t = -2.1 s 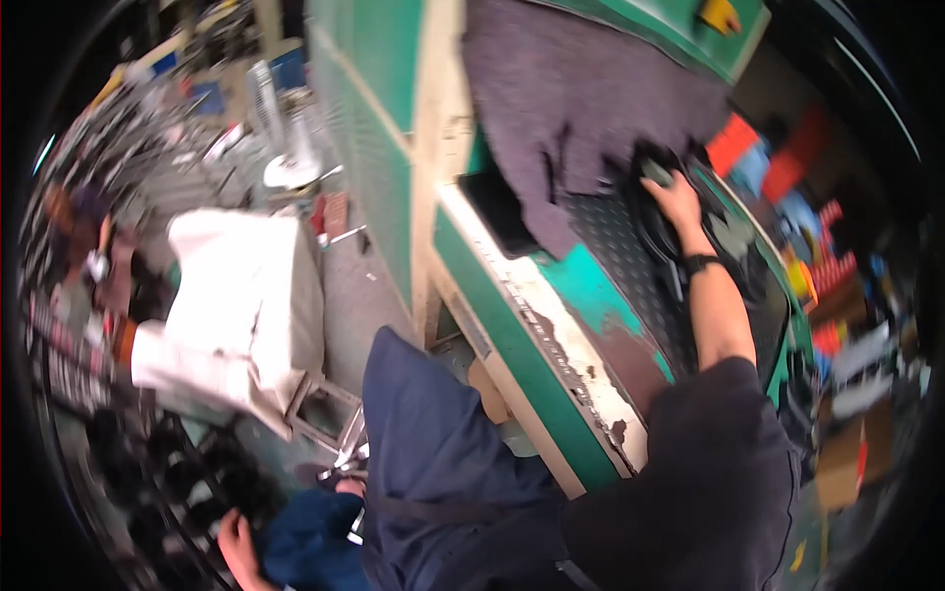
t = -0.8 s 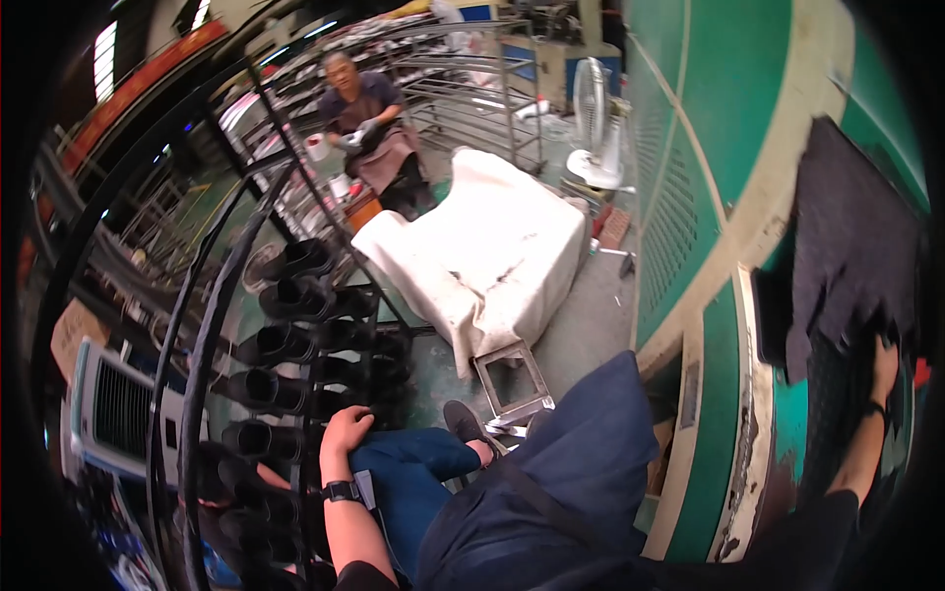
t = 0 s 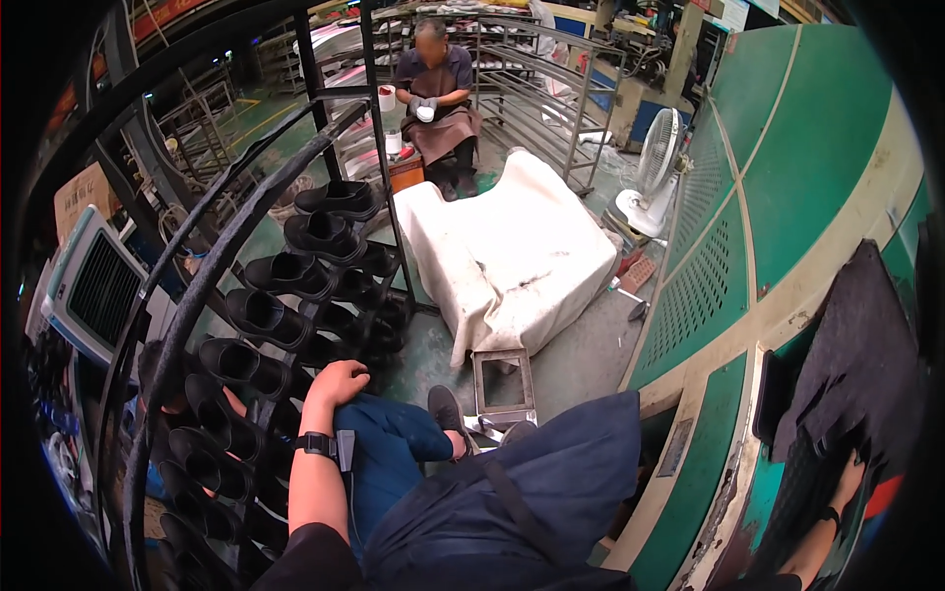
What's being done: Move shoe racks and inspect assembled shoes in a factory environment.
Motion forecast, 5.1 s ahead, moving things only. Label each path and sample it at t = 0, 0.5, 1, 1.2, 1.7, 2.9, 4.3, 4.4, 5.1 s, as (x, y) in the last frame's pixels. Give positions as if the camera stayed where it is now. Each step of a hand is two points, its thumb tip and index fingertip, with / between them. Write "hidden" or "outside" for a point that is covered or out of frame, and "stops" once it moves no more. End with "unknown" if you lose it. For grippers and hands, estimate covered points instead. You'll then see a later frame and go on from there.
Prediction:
left hand: (366, 379)/(364, 369) (364, 378)/(363, 369) (369, 375)/(368, 367) (371, 373)/(369, 365) (369, 371)/(368, 363) (367, 370)/(367, 362) (379, 364)/(376, 360) (376, 366)/(374, 361) (339, 370)/(336, 364)
right hand: (857, 447)/(861, 459) (854, 448)/(859, 459) (845, 470)/(850, 469) (858, 439)/(858, 452) (855, 382)/(861, 391) (846, 397)/(853, 400) (807, 305)/(817, 297) (826, 328)/(836, 322) (839, 456)/(836, 469)

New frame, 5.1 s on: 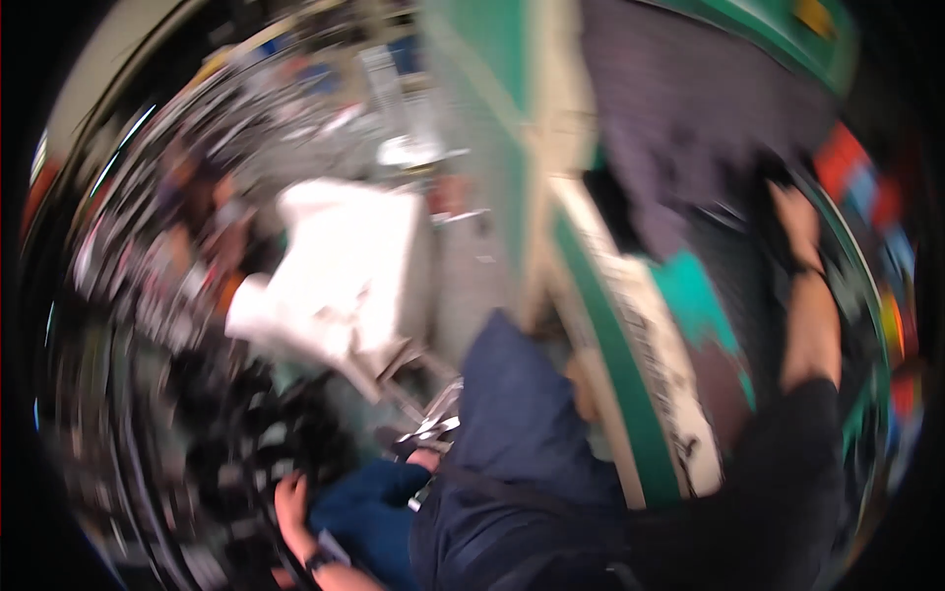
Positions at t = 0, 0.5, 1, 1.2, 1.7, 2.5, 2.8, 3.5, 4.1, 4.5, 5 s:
black slip-on shoe: (775, 225) (797, 248) (806, 234) (809, 232) hidden hidden (799, 243) hidden hidden hidden hidden
left hand: (305, 481)/(302, 478) (319, 430)/(318, 426) (314, 473)/(311, 468) (315, 472)/(311, 467) unknown
right hand: (775, 186)/(783, 198) (797, 197)/(812, 208) (801, 191)/(815, 199) (805, 188)/(818, 183) (805, 191)/(817, 203) (817, 190)/(828, 193) (795, 192)/(816, 197) (773, 162)/(771, 149) (430, 133)/(418, 126) (396, 155)/(380, 150) (510, 103)/(482, 89)

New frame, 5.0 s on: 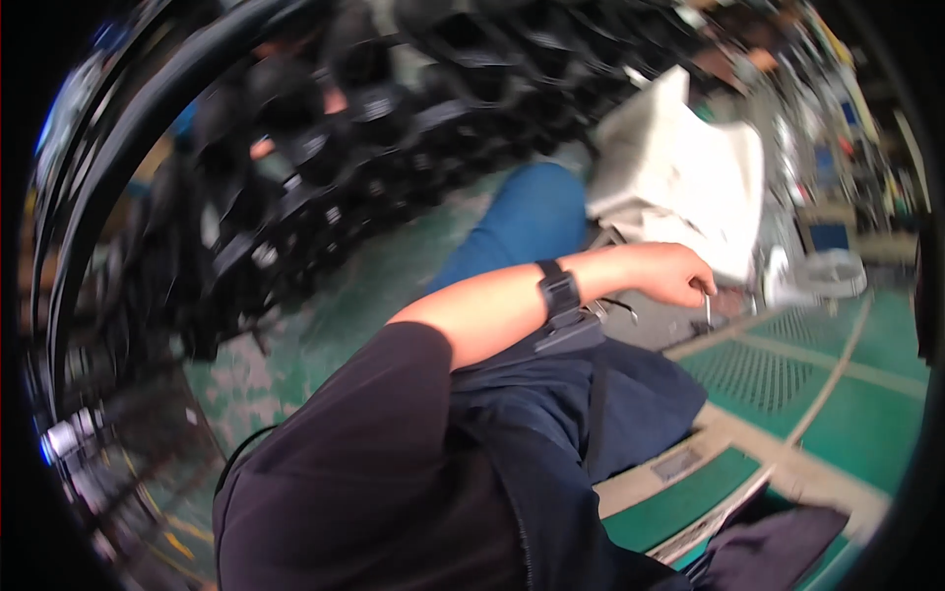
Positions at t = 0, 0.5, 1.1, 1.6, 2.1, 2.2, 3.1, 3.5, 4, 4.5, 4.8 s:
black slip-on shoe: hidden (707, 542) (592, 354) (585, 353) (600, 352) (603, 343) (669, 322) (635, 254) (712, 449) outside hidden
green shoe last: hidden (769, 503) hidden hidden hidden hidden (633, 355) (765, 220) stops
left hand: (699, 303)/(712, 292) (719, 534)/(731, 485) (601, 321)/(608, 344) (662, 291)/(657, 300) (651, 290)/(655, 307) (652, 285)/(652, 296) (597, 315)/(618, 298) (570, 328)/(601, 258) (673, 413)/(732, 434) outside outside
right hand: (825, 444)/(838, 426) (779, 538)/(791, 507) (671, 327)/(653, 320) (663, 310)/(650, 298) (676, 319)/(661, 309) (688, 312)/(672, 298) (658, 339)/(638, 320) (753, 265)/(735, 242) (734, 451)/(740, 404) outside (753, 583)/(783, 559)

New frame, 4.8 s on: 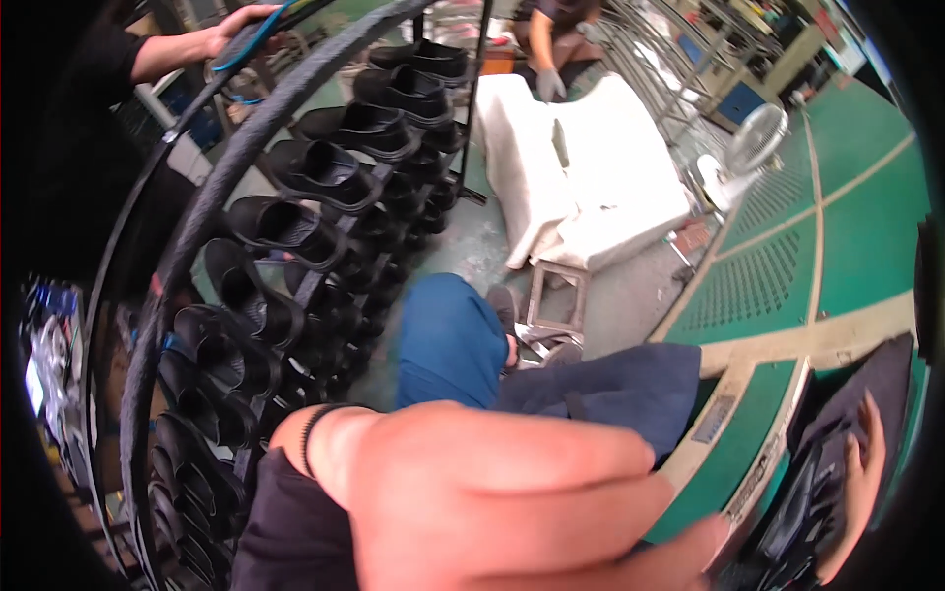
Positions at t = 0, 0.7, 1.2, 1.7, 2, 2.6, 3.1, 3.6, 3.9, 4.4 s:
metal rack full of black shoes: (273, 273) (227, 382) (231, 352) stops
small metal frame stand: (555, 303) (555, 303) (563, 284) (571, 278) (563, 249) (553, 230) (536, 217) hidden hidden hidden
left hand: (673, 561)/(694, 553) (150, 452)/(133, 454) (340, 307)/(326, 265) (340, 229)/(323, 201) (399, 397)/(393, 389) (409, 357)/(399, 360) (410, 321)/(406, 335) (376, 271)/(375, 285) (355, 276)/(355, 291) (381, 286)/(391, 291)
right hand: (845, 451)/(862, 403) (349, 165)/(318, 131) (569, 295)/(574, 290) (597, 256)/(609, 251) (614, 203)/(624, 206) (601, 183)/(609, 177) (581, 144)/(581, 138) (357, 111)/(356, 114) (378, 119)/(381, 120) (290, 177)/(293, 178)

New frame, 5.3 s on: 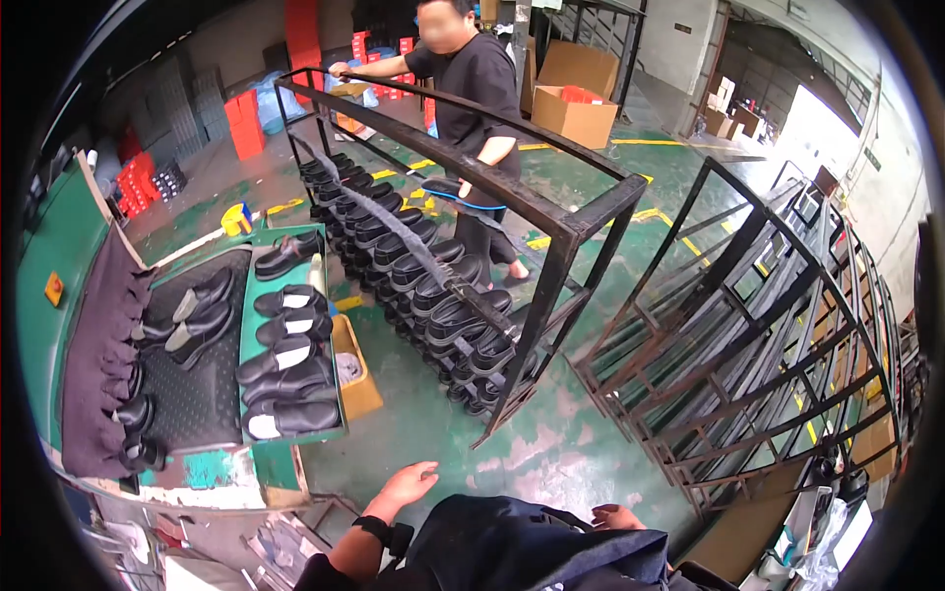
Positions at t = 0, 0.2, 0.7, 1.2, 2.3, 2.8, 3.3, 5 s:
empty metal shoe rack: (687, 303) (687, 303) (687, 303) (687, 285) (625, 294) (646, 363) (604, 317) (508, 590)
left hand: (437, 477)/(435, 464) (441, 442)/(439, 431) (405, 413)/(402, 411) (527, 277)/(536, 272) (654, 199)/(660, 197) (641, 216)/(647, 210) (566, 185)/(591, 187) (562, 253)/(581, 253)
right hand: (594, 513)/(590, 511) (633, 434)/(627, 432) (688, 199)/(708, 208) (666, 207)/(665, 213) (551, 195)/(555, 208) (577, 332)/(579, 363) unknown

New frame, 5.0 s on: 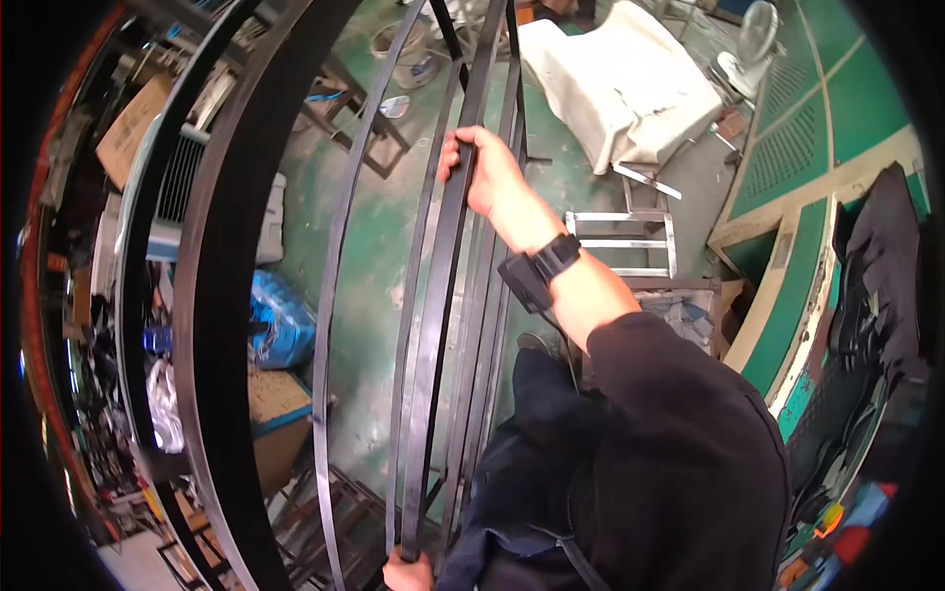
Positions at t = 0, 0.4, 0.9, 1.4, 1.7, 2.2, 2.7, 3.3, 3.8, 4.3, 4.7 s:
black slip-on shoe: (850, 304) (850, 304) (850, 304) (850, 304) (850, 304) (851, 307) (772, 216) outside hidden hidden hidden
empty metal shoe rack: (376, 295) (385, 245) (461, 139) (631, 63) stops
small metal frame stand: (628, 229) (628, 229) (628, 229) (628, 229) (628, 229) (628, 229) (628, 229) (678, 162) (673, 166) (654, 178) (658, 197)
left hand: (424, 555)/(410, 555) (390, 477)/(374, 473) (412, 366)/(400, 330) (694, 216)/(693, 214) (812, 218)/(822, 220) (834, 348)/(850, 339) (751, 257)/(764, 239) (631, 26)/(624, 4) (662, 95)/(661, 84) (687, 226)/(694, 219) (679, 275)/(673, 273)
right hand: (458, 132)/(455, 138) (549, 119)/(526, 131) (815, 315)/(827, 315) (793, 366)/(806, 338) (795, 368)/(807, 343) (804, 355)/(815, 339) (779, 296)/(783, 291) (712, 176)/(705, 169) (709, 166)/(709, 169) (682, 171)/(682, 175) (680, 206)/(678, 209)

